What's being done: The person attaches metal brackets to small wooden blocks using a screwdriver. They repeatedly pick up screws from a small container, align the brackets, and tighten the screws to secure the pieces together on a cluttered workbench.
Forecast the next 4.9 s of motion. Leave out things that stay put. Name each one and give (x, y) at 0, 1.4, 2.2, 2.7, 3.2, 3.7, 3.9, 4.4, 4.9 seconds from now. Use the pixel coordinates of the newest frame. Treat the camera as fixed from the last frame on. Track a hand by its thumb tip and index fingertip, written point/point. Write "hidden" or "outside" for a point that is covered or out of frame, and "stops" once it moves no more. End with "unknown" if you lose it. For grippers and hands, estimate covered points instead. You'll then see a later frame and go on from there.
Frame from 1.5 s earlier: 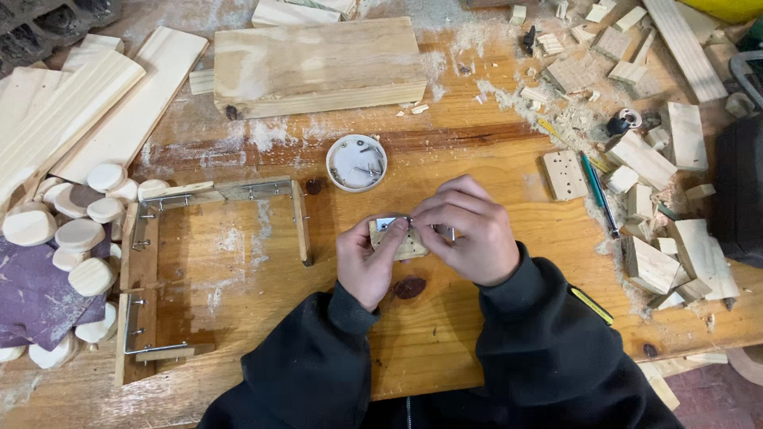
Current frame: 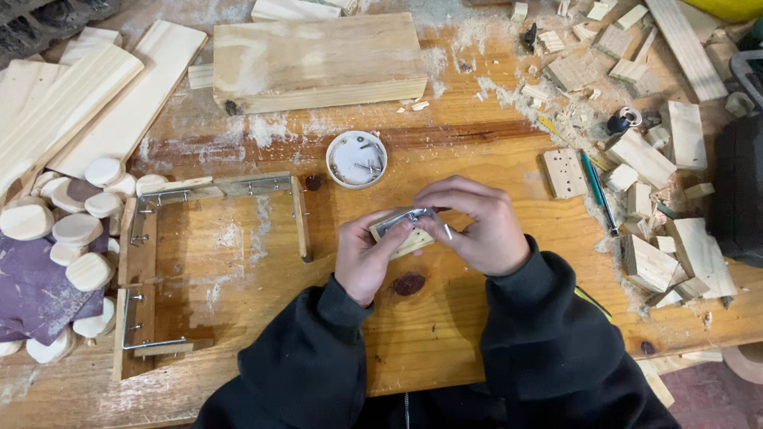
small drilled wooden block: (405, 237) (446, 223) (424, 233) stops
metal L-shaped bracket: (415, 216) (473, 208) (452, 217) stops
black and yellow screwdriver: (588, 300) (591, 281) (510, 299) (516, 301) (517, 301) (512, 297) (508, 303) (507, 302) (500, 301)
left hand: (417, 224)/(414, 208) (456, 224)/(453, 209) (436, 232)/(438, 216) stops
right hand: (416, 215)/(414, 207) (567, 283)/(567, 258) (502, 307)/(513, 296) (503, 307)/(514, 296) (511, 308)/(520, 295) (518, 302)/(516, 295) (501, 313)/(522, 304) (498, 313)/(513, 304) (503, 311)/(501, 306)

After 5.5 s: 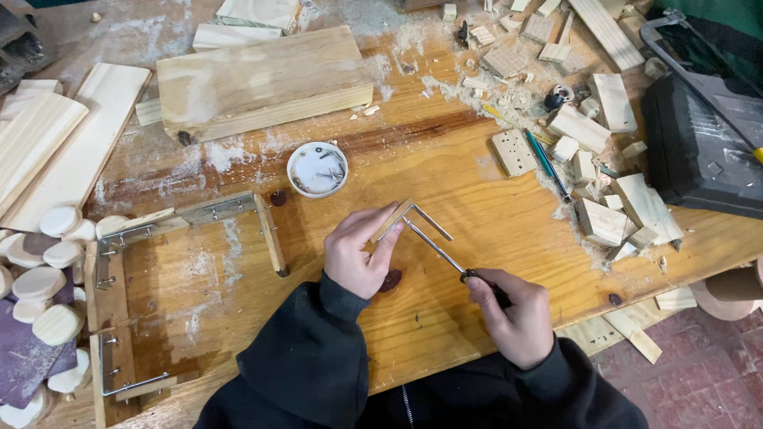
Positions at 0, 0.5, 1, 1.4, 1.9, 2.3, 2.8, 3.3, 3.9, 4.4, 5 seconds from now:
right hand: (473, 282)/(469, 282) (469, 281)/(471, 271) (472, 277)/(470, 274) (459, 282)/(470, 274) (456, 282)/(473, 278) (454, 283)/(474, 278) (459, 282)/(474, 279) (456, 286)/(475, 279) (461, 286)/(473, 277) (460, 284)/(469, 279) (469, 277)/(464, 279)

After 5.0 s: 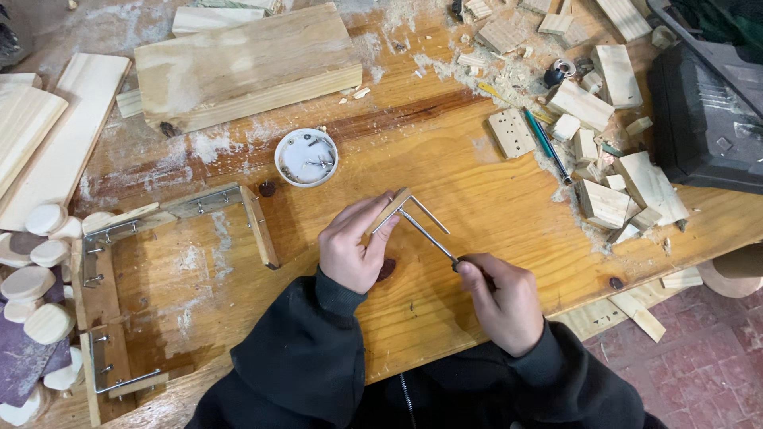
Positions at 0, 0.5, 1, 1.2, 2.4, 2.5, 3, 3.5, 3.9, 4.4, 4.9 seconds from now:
right hand: (464, 266)/(459, 268) (457, 273)/(459, 270) (448, 277)/(466, 265) (454, 275)/(459, 272) (462, 275)/(443, 272) (465, 274)/(443, 271) (456, 276)/(461, 259) (468, 269)/(460, 270) (458, 278)/(459, 264) (464, 265)/(469, 258) (470, 268)/(466, 257)

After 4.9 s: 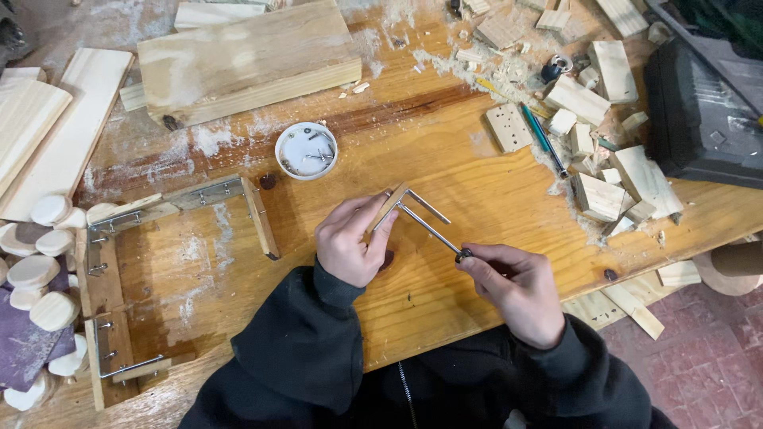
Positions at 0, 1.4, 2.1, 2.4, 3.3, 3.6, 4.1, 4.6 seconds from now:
small drilled wooden block: (386, 207) (405, 231) (405, 232) (391, 223) (343, 219) (346, 219) (342, 218) (335, 215)
metal L-shaped bracket: (409, 192) (424, 213) (418, 213) (404, 205) (348, 198) (353, 199) (349, 198) (344, 195)
black and yellow screwdriver: (463, 254) (497, 230) (497, 230) (497, 230) hidden hidden hidden hidden
left hand: (393, 210)/(390, 195) (418, 224)/(417, 216) (415, 222)/(415, 223) (400, 214)/(393, 205) (325, 205)/(333, 204) (332, 207)/(339, 210) (323, 204)/(337, 209) (318, 203)/(331, 209)
right hand: (465, 260)/(461, 250) (423, 219)/(426, 191) (415, 208)/(420, 204) (401, 204)/(400, 199) (311, 128)/(303, 120) (327, 152)/(330, 156) (317, 163)/(329, 171) (315, 134)/(324, 143)

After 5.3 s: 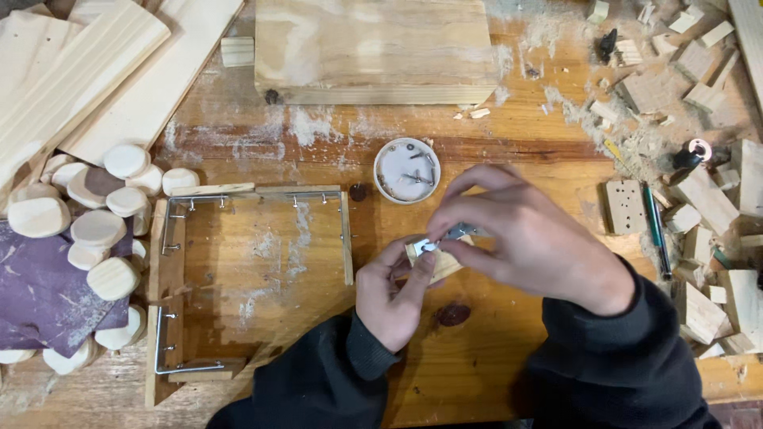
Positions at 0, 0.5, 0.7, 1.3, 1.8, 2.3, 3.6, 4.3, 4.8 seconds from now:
small drilled wooden block: (438, 260) (429, 256) (429, 256) (502, 281) (514, 268) (508, 264) stops
metal L-shaped bracket: (452, 235) (448, 241) (470, 247) (530, 263) (547, 259) (541, 255) (537, 256) stops
black and yellow screwdriver: hidden hidden hidden (629, 327) (671, 370) (594, 391) (583, 372) (571, 362) (564, 357)
small metal screw: (434, 243) hidden hidden hidden hidden (503, 273) stops
left hand: (432, 255)/(436, 242) (428, 254)/(434, 243) (428, 252)/(432, 242) (489, 287)/(484, 262) (499, 279)/(500, 261) (497, 277)/(500, 255) (494, 276)/(499, 256) (493, 275)/(510, 257) (492, 274)/(508, 256)
right hand: (439, 248)/(434, 238) (427, 250)/(425, 238) (425, 247)/(425, 239) (606, 342)/(620, 316) (633, 373)/(650, 327) (571, 384)/(574, 357) (571, 370)/(576, 359) (560, 361)/(561, 344) (541, 363)/(572, 354)

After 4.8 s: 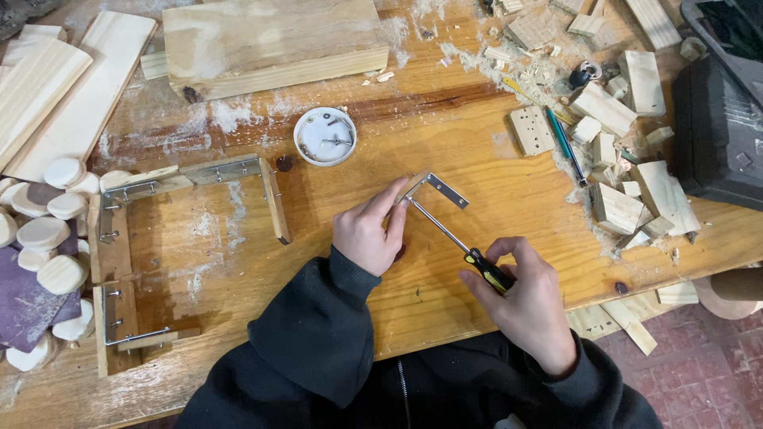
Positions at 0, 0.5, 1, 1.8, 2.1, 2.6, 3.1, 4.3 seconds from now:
small drilled wooden block: (409, 189) (414, 194) (415, 194) (424, 189) (402, 184) (419, 203) (440, 223) (457, 220)
metal L-shaped bracket: (429, 178) (435, 184) (433, 185) (440, 181) (427, 172) (442, 187) (465, 209) (467, 190)
black and yellow screwdriver: (472, 255) (475, 256) (476, 256) (478, 258) (497, 257) (563, 220) (623, 219) (623, 219)
small metal screw: (409, 198) (414, 202) (414, 203) (421, 204) (416, 199) (408, 193) (432, 212) hidden
left hand: (401, 201)/(407, 179) (407, 204)/(412, 182) (404, 209)/(414, 188) (411, 205)/(422, 188) (396, 192)/(399, 171) (409, 203)/(407, 180) (434, 223)/(430, 190) (482, 238)/(461, 186)
right hand: (465, 273)/(490, 259) (472, 269)/(492, 262) (471, 264)/(486, 256) (479, 251)/(474, 267) (486, 263)/(492, 249) (544, 224)/(558, 219) (467, 222)/(471, 204) (541, 163)/(550, 158)

